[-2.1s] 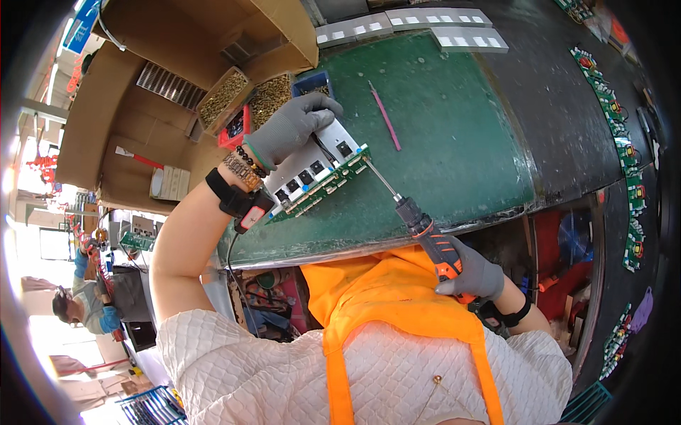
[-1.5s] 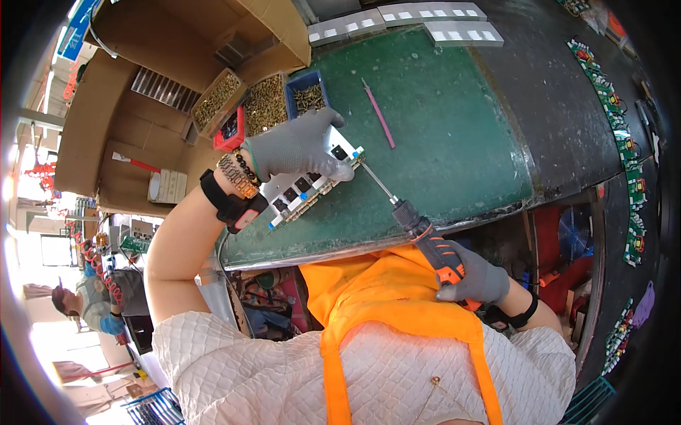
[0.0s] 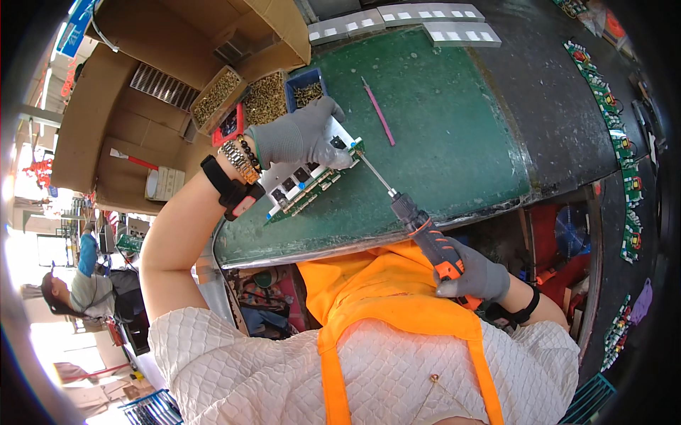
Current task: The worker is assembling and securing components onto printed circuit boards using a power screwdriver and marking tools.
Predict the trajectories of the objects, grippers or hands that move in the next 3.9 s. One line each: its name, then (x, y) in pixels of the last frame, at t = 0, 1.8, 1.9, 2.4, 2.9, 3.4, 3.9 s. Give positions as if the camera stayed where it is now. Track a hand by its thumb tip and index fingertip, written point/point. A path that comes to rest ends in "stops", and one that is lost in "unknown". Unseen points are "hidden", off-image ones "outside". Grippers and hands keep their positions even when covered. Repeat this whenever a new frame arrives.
left hand: (349, 162)/(338, 119) (351, 155)/(338, 120) (352, 154)/(339, 122) (341, 145)/(332, 115) (342, 143)/(332, 117) (337, 139)/(334, 117) (336, 139)/(333, 116)
right hand: (437, 294)/(425, 243) (437, 295)/(427, 245) (437, 295)/(427, 241) (434, 293)/(419, 243) (431, 294)/(416, 246) (428, 295)/(412, 252) (429, 290)/(413, 263)

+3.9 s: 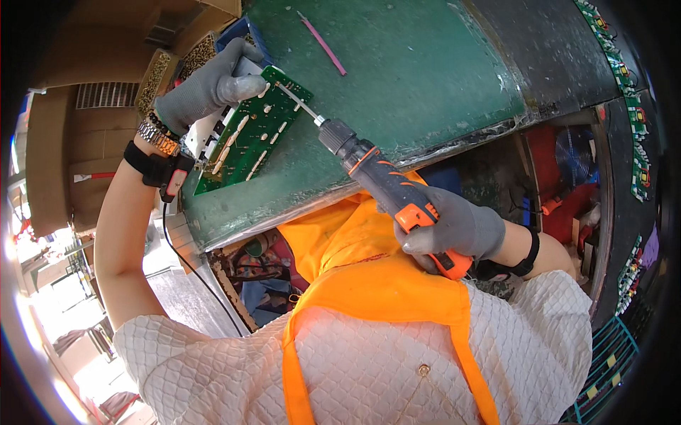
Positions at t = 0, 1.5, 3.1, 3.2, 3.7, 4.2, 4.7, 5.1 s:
orange and grey power screwdriver: (386, 183) (128, 114) (150, 104) (180, 97) (363, 195) (346, 211) (332, 214) (324, 221)
small brass screw: hidden hidden (154, 31) (169, 14) (280, 96) (267, 100) stops
left hand: (264, 86)/(263, 62) (199, 56)/(202, 60) (231, 72)/(239, 40) (254, 102)/(251, 44) (254, 88)/(258, 45) (258, 83)/(260, 47) (267, 81)/(266, 47) (272, 82)/(260, 41)
right hand: (410, 248)/(388, 214) (309, 143)/(309, 71) (303, 147)/(296, 79) (310, 153)/(307, 85) (406, 240)/(397, 173) (394, 254)/(377, 204) (377, 262)/(363, 222) (385, 256)/(367, 215)

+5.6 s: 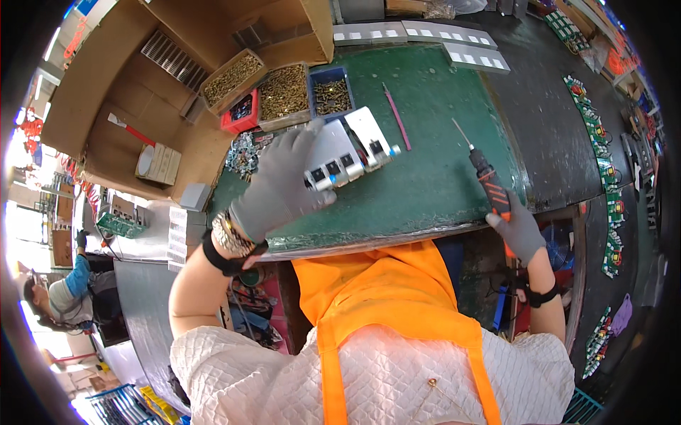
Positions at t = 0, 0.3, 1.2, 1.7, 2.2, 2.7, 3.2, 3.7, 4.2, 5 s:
green circuit board with aluminium heat sinks: (343, 155) (355, 182) (351, 187) (353, 191) (353, 193) (353, 193) (352, 192) (352, 192) (347, 199) (345, 200)
orange and grey power screwdriver: (493, 189) (475, 174) (467, 155) stops
pink pen-like tool: (397, 117) (397, 117) (403, 82) (401, 133) (403, 133) (403, 134) (404, 133) (405, 133) (371, 141) (365, 143)
left hand: (333, 197)/(320, 121) (335, 218)/(328, 146) (342, 218)/(308, 163) (350, 217)/(307, 164) (349, 220)/(307, 164) (345, 219)/(307, 165) (348, 218)/(308, 165) (348, 219)/(308, 162) (352, 221)/(302, 165) (353, 231)/(301, 162)
right hand: (491, 217)/(506, 189) (477, 198)/(491, 171) (413, 84)/(412, 80) (373, 140)/(367, 154) (359, 145)/(368, 167) (356, 145)/(361, 165) (357, 145)/(367, 167) (355, 144)/(363, 165) (322, 161)/(341, 177) (318, 166)/(331, 171)

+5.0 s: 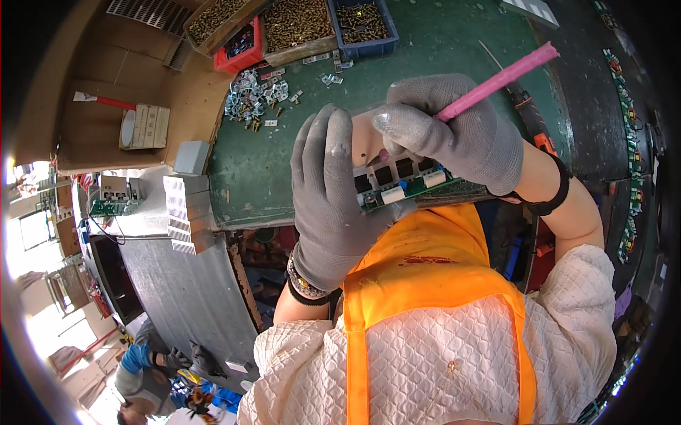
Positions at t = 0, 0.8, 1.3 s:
pink pen-like tool: (466, 101) (457, 101) (452, 99)
right hand: (384, 125)/(392, 127) (377, 120)/(393, 148) (376, 125)/(391, 147)

